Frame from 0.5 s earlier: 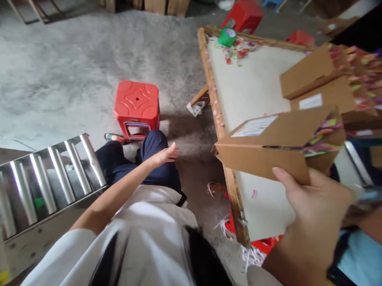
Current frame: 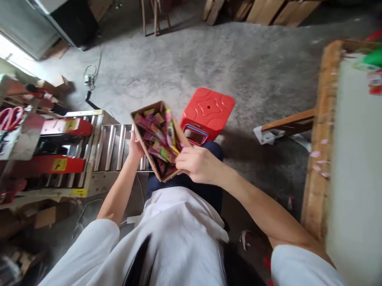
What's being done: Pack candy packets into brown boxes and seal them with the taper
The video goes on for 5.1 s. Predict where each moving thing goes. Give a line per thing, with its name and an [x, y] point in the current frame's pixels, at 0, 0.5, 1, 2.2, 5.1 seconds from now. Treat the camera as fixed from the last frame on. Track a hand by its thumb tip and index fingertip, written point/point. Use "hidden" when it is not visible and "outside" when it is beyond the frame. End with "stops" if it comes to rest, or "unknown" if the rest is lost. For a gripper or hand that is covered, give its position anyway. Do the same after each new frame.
brown cardboard box of candy packets: [159, 141] [116, 145] [123, 151] [124, 151] hidden
right hand: [179, 167]/[180, 172] [138, 152]/[129, 152] [114, 164]/[113, 162] [134, 157]/[130, 142] [137, 160]/[131, 161]

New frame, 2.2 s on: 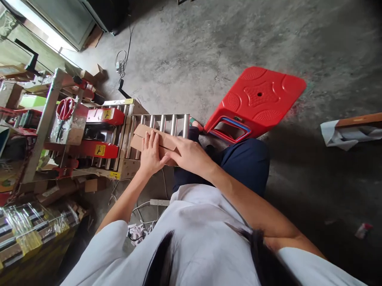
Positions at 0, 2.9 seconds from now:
left hand: [171, 154]/[159, 133] [125, 130]/[134, 128]
right hand: [166, 152]/[162, 135] [169, 155]/[162, 155]

